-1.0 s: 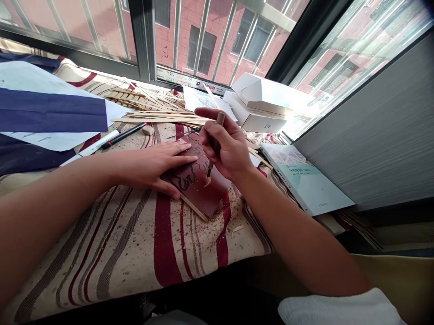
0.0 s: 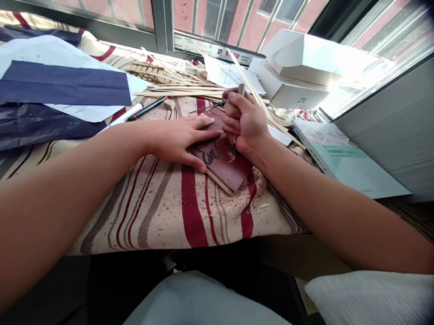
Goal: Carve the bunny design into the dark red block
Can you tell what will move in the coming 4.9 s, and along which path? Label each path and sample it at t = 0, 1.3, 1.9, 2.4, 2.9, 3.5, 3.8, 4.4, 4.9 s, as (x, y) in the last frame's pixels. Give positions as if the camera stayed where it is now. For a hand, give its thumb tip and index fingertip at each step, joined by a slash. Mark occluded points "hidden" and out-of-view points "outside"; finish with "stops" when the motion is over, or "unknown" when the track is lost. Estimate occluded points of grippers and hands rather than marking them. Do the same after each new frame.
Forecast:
wooden-handled carving knife: (237, 117) (245, 119) (245, 118) (246, 117) (246, 116) (245, 123) (253, 122) (248, 119) (246, 125)
right hand: (217, 84)/(228, 93) (243, 52)/(244, 93) (248, 59)/(251, 98) (246, 51)/(248, 97) (245, 49)/(248, 98) (234, 78)/(241, 107) (245, 63)/(254, 100) (248, 50)/(250, 99) (255, 64)/(252, 105)

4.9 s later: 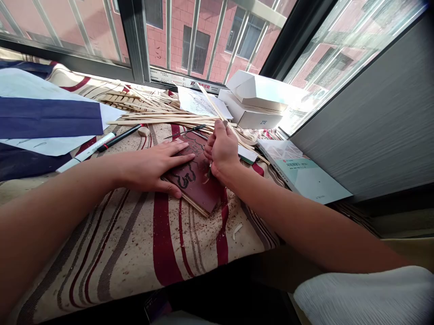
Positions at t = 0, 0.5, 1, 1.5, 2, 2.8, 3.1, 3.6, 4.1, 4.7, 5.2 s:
right hand: (216, 102)/(219, 132) (218, 94)/(223, 131) (197, 97)/(210, 130) (211, 105)/(220, 135) (215, 122)/(223, 139) (209, 99)/(219, 133) (202, 101)/(212, 131) (213, 119)/(222, 138) (207, 109)/(218, 140) (211, 98)/(223, 134) (204, 100)/(215, 132)

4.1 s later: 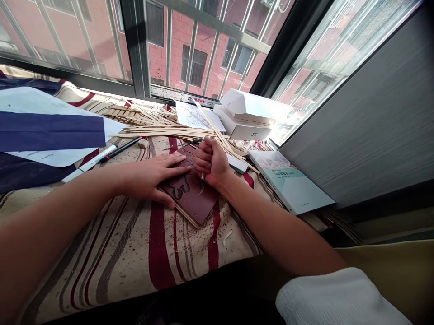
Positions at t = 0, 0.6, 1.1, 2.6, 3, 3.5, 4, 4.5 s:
right hand: (202, 126)/(212, 152) (205, 118)/(216, 148) (199, 119)/(209, 146) (200, 123)/(208, 145) (200, 121)/(210, 148) (205, 115)/(215, 150) (193, 119)/(208, 147) (188, 123)/(207, 148)

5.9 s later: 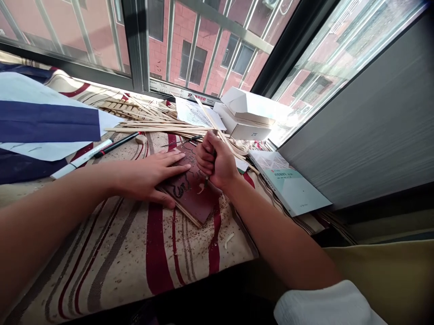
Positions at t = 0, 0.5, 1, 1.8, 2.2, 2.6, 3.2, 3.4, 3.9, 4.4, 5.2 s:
wooden-handled carving knife: (213, 160) (206, 157) (205, 160) (235, 179) (235, 195) (229, 193) (224, 192) (223, 195) (218, 204) (222, 198) (227, 194)
left hand: (176, 205)/(190, 166) (179, 206)/(190, 167) (177, 204)/(190, 167) (181, 201)/(192, 167) (182, 167)/(178, 157) (180, 185)/(163, 168) (181, 186)/(166, 164) (180, 187)/(166, 165) (180, 187)/(163, 166) (180, 188)/(163, 163) (184, 185)/(166, 166)
right hand: (208, 112)/(215, 146) (193, 118)/(203, 146) (206, 116)/(212, 151) (224, 179)/(231, 178) (232, 198)/(216, 191) (234, 196)/(211, 191) (240, 196)/(211, 189) (238, 208)/(212, 191) (237, 221)/(209, 194) (231, 207)/(215, 189) (232, 197)/(210, 189)

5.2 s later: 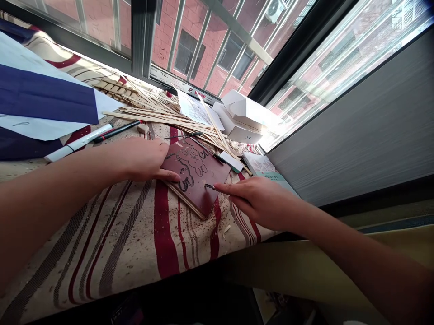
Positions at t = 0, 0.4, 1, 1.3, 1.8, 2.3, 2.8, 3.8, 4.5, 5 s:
wooden-handled carving knife: (225, 190) (223, 191) (214, 196) (225, 197) (217, 192) (213, 188) (211, 194) (232, 131) (221, 151) (206, 152)
dark red block with bunny design: (196, 175) (195, 174) (188, 174) (189, 175) (188, 175) (189, 174) (189, 174) (189, 176) (195, 179) (188, 171)
left hand: (185, 179)/(164, 159) (184, 180)/(164, 164) (174, 176)/(153, 157) (171, 176)/(158, 154) (169, 175)/(163, 152) (172, 176)/(165, 153) (173, 176)/(159, 153) (174, 179)/(170, 144) (175, 195)/(191, 160) (170, 184)/(184, 155)
right hand: (230, 193)/(209, 185) (229, 192)/(210, 184) (226, 210)/(207, 186) (225, 201)/(211, 185) (225, 197)/(206, 184) (230, 196)/(212, 191) (232, 214)/(204, 184) (224, 130)/(234, 132) (215, 131)/(223, 139) (204, 131)/(213, 140)

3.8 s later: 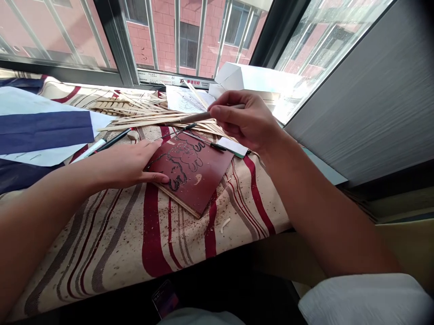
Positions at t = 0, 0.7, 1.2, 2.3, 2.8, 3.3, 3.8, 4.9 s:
wooden-handled carving knife: (209, 114) (208, 139) (197, 143) (181, 136) (181, 141) (188, 141) (182, 140) (182, 139)
dark red block with bunny design: (189, 172) (192, 174) (185, 167) (171, 166) (171, 168) (174, 167) stops
left hand: (170, 178)/(166, 144) (172, 194)/(187, 155) (166, 184)/(180, 152) (156, 197)/(179, 149) stops
right hand: (198, 114)/(213, 114) (193, 119)/(209, 125) (189, 122)/(201, 129) (170, 112)/(172, 117) (170, 102)/(182, 125) (187, 103)/(190, 126) (170, 95)/(184, 126) (165, 84)/(182, 116)

